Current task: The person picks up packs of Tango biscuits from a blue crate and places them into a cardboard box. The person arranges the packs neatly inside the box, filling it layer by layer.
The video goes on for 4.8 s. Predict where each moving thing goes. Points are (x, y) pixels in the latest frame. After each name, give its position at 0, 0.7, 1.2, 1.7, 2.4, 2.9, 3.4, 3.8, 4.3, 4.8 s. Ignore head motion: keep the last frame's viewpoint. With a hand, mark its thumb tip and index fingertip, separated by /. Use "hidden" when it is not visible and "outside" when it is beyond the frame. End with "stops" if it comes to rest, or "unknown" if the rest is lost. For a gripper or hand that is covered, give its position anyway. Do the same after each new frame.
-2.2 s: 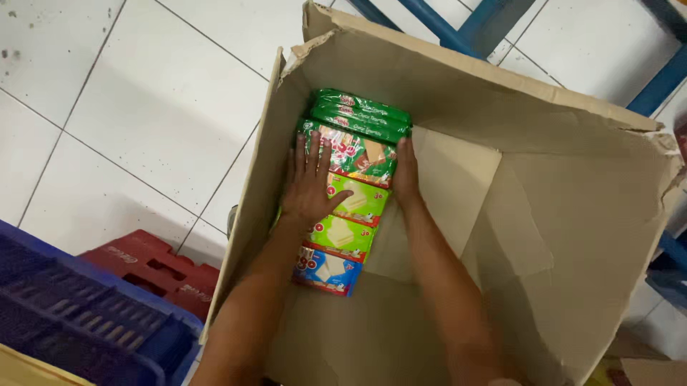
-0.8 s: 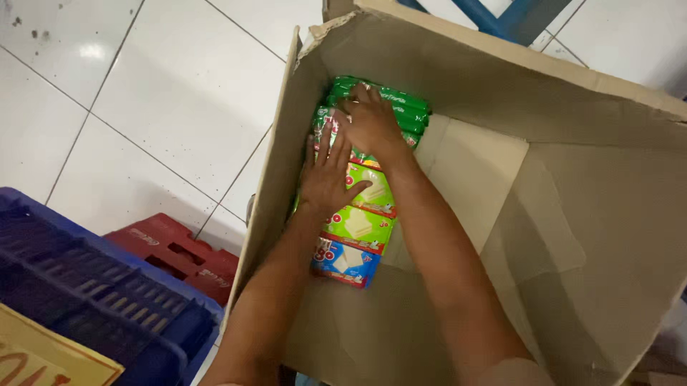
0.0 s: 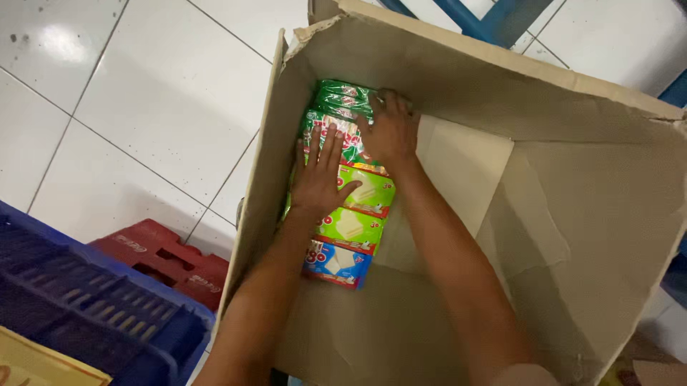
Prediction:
open cardboard box: (445, 204) (445, 204) (450, 217) (436, 207) (444, 214) stops
left hand: (360, 187)/(340, 141) (362, 185)/(339, 137) (354, 192)/(338, 144) (318, 326)/(310, 315) outside outside outside outside outside outside
right hand: (358, 120)/(371, 100) (409, 86)/(442, 36) (407, 97)/(433, 98) (343, 353)/(347, 317) (371, 255)/(370, 234) (367, 223)/(370, 189) (364, 250)/(358, 230) (366, 256)/(358, 242) (383, 185)/(383, 152) (355, 231)/(365, 205)

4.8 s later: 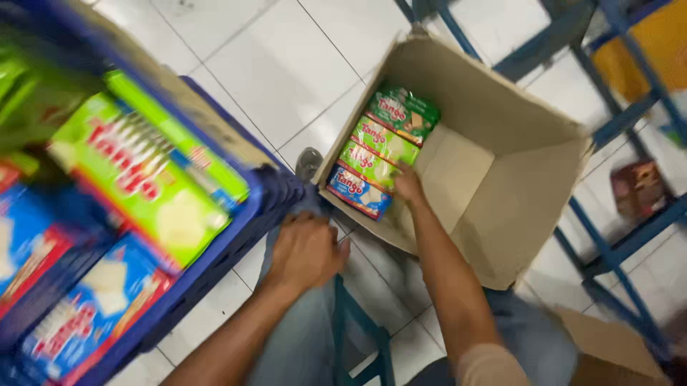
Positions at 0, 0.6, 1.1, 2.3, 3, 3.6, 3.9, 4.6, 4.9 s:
stack of blue Tango packs: hidden outside outside outside (428, 186) (441, 132) (423, 84) (417, 89) (412, 90)
left hand: (347, 249)/(331, 247) (286, 348)/(287, 321) outside outside (318, 303)/(319, 279) (375, 112)/(380, 95) (370, 127)/(372, 110) (369, 138)/(371, 117) (371, 142)/(372, 120)
right hand: (390, 177)/(398, 166) (315, 239)/(306, 230) outside outside (465, 215)/(474, 209) (455, 150)/(474, 147) (434, 110)/(465, 87) (422, 119)/(449, 94) (412, 126)/(438, 107)

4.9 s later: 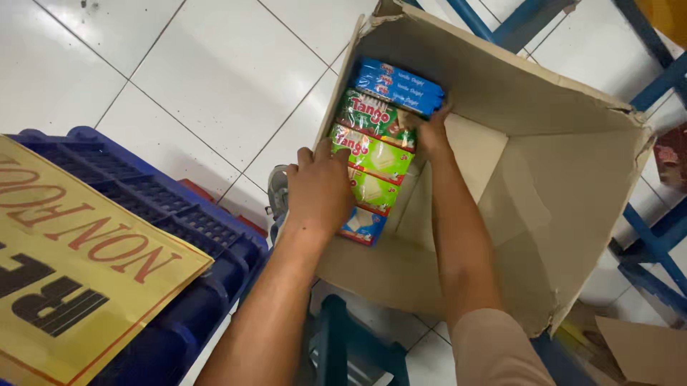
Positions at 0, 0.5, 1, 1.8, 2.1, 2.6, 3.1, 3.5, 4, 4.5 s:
stack of blue Tango packs: (398, 87) (396, 70) stops
stack of dark green Tango packs: outside outside outside outside outside outside outside outside hidden (464, 206)
left hand: (349, 196)/(346, 161) (341, 191)/(342, 160) (342, 187)/(349, 161) (315, 313)/(306, 297) outside outside outside outside outside outside
right hand: (405, 130)/(436, 98) (397, 126)/(439, 108) (404, 146)/(435, 136) (350, 294)/(356, 260) (259, 351)/(254, 347) outside outside unknown

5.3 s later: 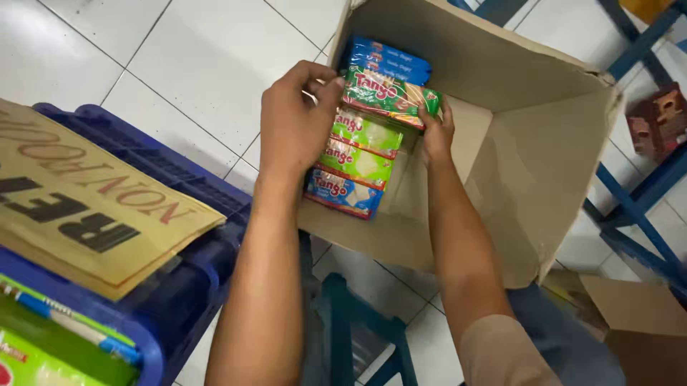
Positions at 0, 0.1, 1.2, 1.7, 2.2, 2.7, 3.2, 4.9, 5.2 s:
stack of dark green Tango packs: (391, 96) (387, 94) (379, 87) (381, 90) (382, 89) (374, 92) stops
left hand: (338, 88)/(338, 89) (338, 89)/(338, 90) (354, 103)/(350, 101) (360, 106)/(353, 106) (355, 115)/(356, 104) (386, 149)/(380, 126) (377, 155)/(379, 117) outside outside
right hand: (422, 110)/(441, 100) (420, 108)/(435, 100) (370, 118)/(364, 88) (343, 126)/(340, 94) (378, 130)/(368, 101) (452, 253)/(439, 222) (449, 276)/(436, 237) unknown

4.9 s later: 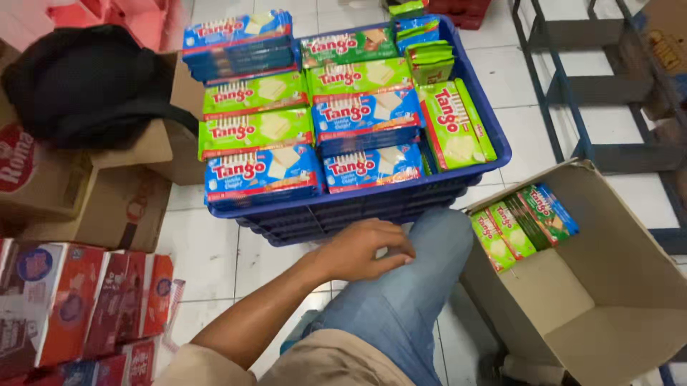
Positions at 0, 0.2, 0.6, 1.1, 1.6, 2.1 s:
stack of blue Tango packs: (238, 41) (238, 41) (246, 51) (265, 44) (646, 144) (556, 231)
left hand: (414, 264)/(413, 264) (363, 179)/(366, 174) (261, 94)/(253, 19) (261, 76)/(269, 20) (569, 172)/(592, 157) (513, 239)/(548, 236)

